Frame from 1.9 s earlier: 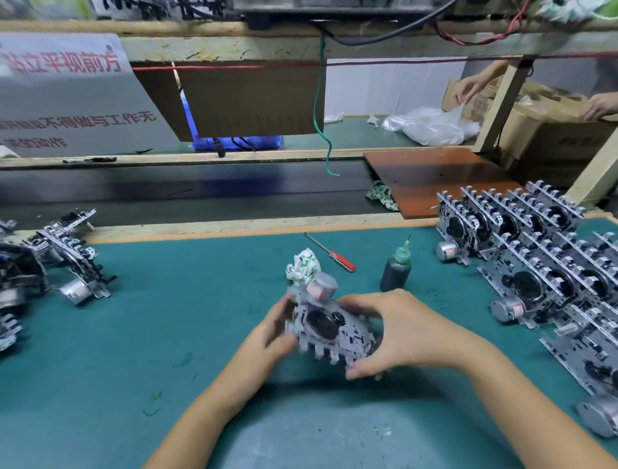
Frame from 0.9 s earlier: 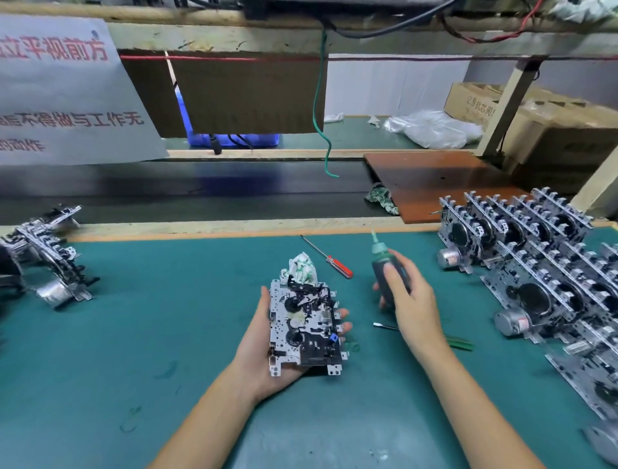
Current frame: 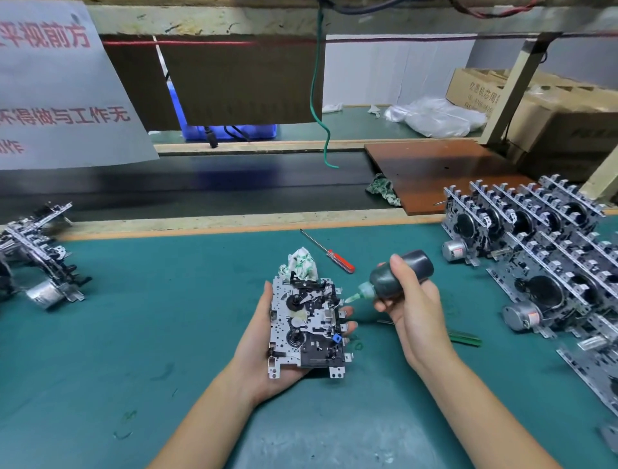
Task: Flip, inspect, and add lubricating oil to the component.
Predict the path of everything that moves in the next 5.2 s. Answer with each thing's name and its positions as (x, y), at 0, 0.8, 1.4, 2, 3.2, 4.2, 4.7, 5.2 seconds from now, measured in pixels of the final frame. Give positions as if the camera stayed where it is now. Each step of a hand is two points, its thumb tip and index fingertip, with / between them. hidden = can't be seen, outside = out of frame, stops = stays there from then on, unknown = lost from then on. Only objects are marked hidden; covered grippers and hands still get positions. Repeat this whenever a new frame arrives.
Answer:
metal cassette mechanism with motor: (307, 326) (307, 327) (308, 321) (310, 327) (310, 335) (312, 331) (309, 338) (310, 363)
dark oil bottle with green nozzle: (396, 276) (393, 277) (395, 260) (388, 286) stops
green-handled screwdriver: (452, 337) (452, 337) (452, 337) (452, 337) (415, 403) (419, 393) (388, 321) (401, 349)
left hand: (274, 279)/(331, 296) (273, 280)/(332, 298) (256, 274)/(329, 299) (280, 283)/(335, 304) (285, 288)/(336, 314) (272, 286)/(334, 310) (288, 284)/(345, 313) (297, 294)/(325, 336)
right hand: (386, 256)/(382, 270) (384, 259)/(379, 274) (376, 266)/(400, 258) (389, 310)/(406, 299) (336, 338)/(363, 386) (349, 313)/(378, 370) (380, 312)/(372, 321) (358, 410)/(357, 332)

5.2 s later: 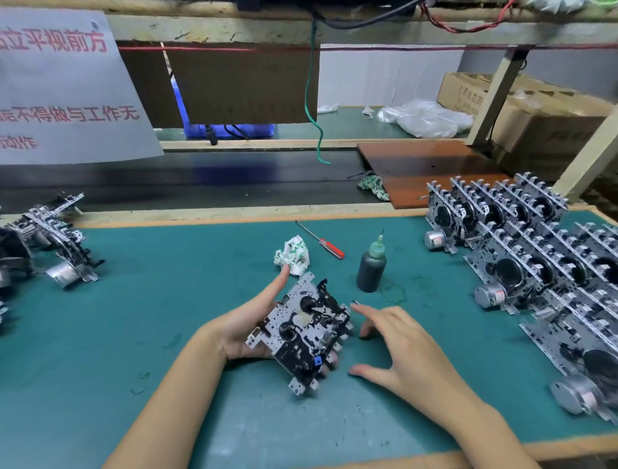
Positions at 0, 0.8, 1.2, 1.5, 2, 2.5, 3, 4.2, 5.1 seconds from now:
metal cassette mechanism with motor: (302, 332) (324, 337) (322, 338) (324, 338) (324, 341) stops
left hand: (292, 270)/(317, 311) (321, 390)/(280, 353) (318, 377)/(268, 387) (319, 380)/(267, 386) (314, 365)/(257, 382) (309, 392)/(259, 387) (323, 407)/(263, 387) (308, 386)/(266, 390) (328, 410)/(271, 383)
right hand: (344, 370)/(344, 306) (347, 367)/(378, 355) (341, 378)/(376, 365) (341, 372)/(378, 366) (344, 385)/(379, 371) (345, 377)/(380, 372) stops

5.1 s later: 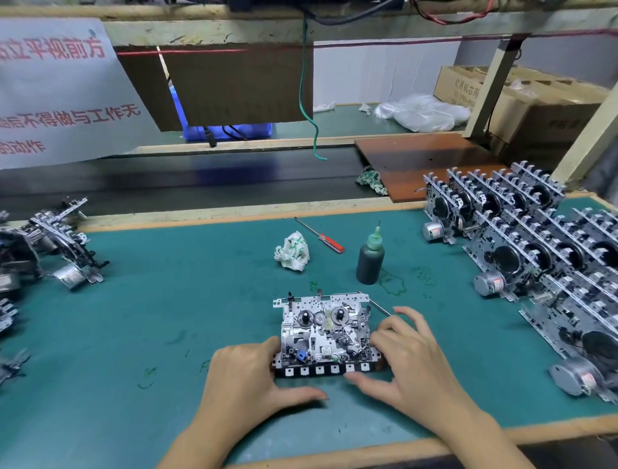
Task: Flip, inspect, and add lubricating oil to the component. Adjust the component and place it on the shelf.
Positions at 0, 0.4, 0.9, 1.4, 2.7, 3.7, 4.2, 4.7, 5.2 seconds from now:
metal cassette mechanism with motor: (326, 335) (332, 338) (324, 342) (322, 339) (332, 338) (334, 336) (335, 336) (323, 338) (470, 337)
left hand: (330, 397)/(274, 373) (331, 402)/(279, 380) (282, 313)/(266, 367) (283, 310)/(262, 335) (333, 308)/(345, 285) (333, 309)/(345, 309) (337, 307)/(349, 307) (314, 318)/(309, 313) (466, 296)/(455, 290)
right hand: (344, 365)/(383, 361) (344, 368)/(388, 364) (364, 315)/(376, 366) (367, 320)/(377, 339) (357, 345)/(368, 342) (333, 349)/(334, 322) (351, 343)/(363, 329) (327, 313)/(354, 314) (489, 312)/(526, 338)

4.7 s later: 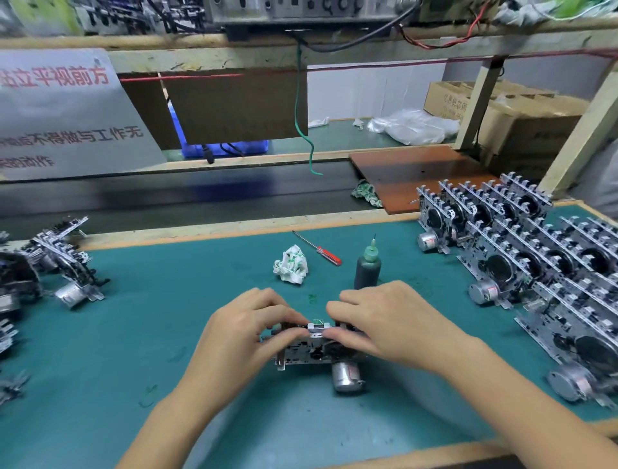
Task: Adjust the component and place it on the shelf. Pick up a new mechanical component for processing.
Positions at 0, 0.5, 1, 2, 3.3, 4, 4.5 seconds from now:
metal cassette mechanism with motor: (323, 350) (463, 345) (544, 356) hidden (533, 347) stops
metal cassette mechanism with motor: (10, 389) hidden hidden outside (332, 349) (331, 346) (333, 343)
left hand: (314, 331)/(309, 326) (460, 305)/(450, 300) (541, 310)/(546, 295) outside (329, 421)/(314, 297) (327, 407)/(309, 294) (332, 407)/(319, 295)
right hand: (326, 326)/(352, 326) (482, 320)/(519, 345) (554, 337)/(608, 355) outside (379, 316)/(371, 329) (381, 315)/(373, 326) (370, 316)/(368, 326)

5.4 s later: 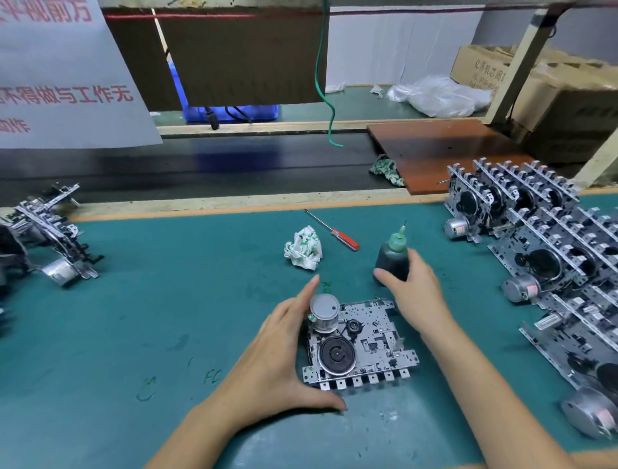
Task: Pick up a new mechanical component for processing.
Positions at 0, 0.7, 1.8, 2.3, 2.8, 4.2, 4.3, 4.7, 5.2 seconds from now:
metal cassette mechanism with motor: (357, 343) (351, 344) (343, 339) (355, 351) (357, 351) (316, 291) (314, 291) (313, 284) (338, 323)
dark oil bottle with green nozzle: (392, 258) (414, 342) (377, 346) (433, 273) (427, 263) (391, 281) (389, 281) (433, 262) (411, 264)
left hand: (350, 416)/(320, 279) (354, 409)/(331, 282) (355, 409)/(334, 282) (342, 410)/(333, 288) (352, 408)/(330, 277) (329, 287)/(349, 278) (329, 285)/(350, 272) (315, 273)/(337, 263) (337, 370)/(314, 258)
right hand: (375, 267)/(389, 248) (405, 337)/(404, 320) (366, 329)/(367, 330) (430, 239)/(422, 252) (448, 237)/(417, 244) (382, 261)/(369, 271) (381, 262)/(369, 271) (441, 248)/(421, 246) (395, 267)/(411, 245)

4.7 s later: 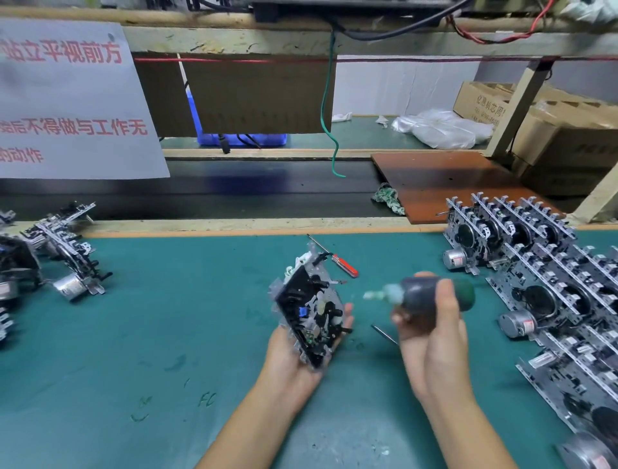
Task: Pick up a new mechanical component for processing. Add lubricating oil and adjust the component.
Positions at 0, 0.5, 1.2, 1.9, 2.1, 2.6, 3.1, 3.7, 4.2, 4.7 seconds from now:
metal cassette mechanism with motor: (311, 309) (333, 351) (323, 354) (301, 339) (304, 342) (307, 345) (311, 345) (311, 347) (306, 335) (316, 378)
dark oil bottle with green nozzle: (427, 295) (409, 293) stops
green-handled screwdriver: (391, 338) (391, 338) (391, 338) (391, 338) (396, 337) (398, 389) (403, 394) (401, 384) (408, 359) (369, 320)
left hand: (313, 299)/(335, 291) (330, 399)/(312, 284) (327, 415)/(303, 290) (294, 305)/(333, 303) (275, 288)/(335, 313) (279, 295)/(337, 324) (284, 295)/(336, 324) (285, 296)/(339, 327) (257, 289)/(330, 317) (312, 304)/(351, 350)
right hand: (434, 282)/(416, 277) (392, 296)/(408, 274) (335, 391)/(332, 313) (379, 329)/(396, 323) (378, 323)/(383, 331) (336, 346)/(356, 384) (334, 344)/(370, 383) (332, 346)/(381, 373) (368, 312)/(373, 336) (367, 388)/(350, 340)

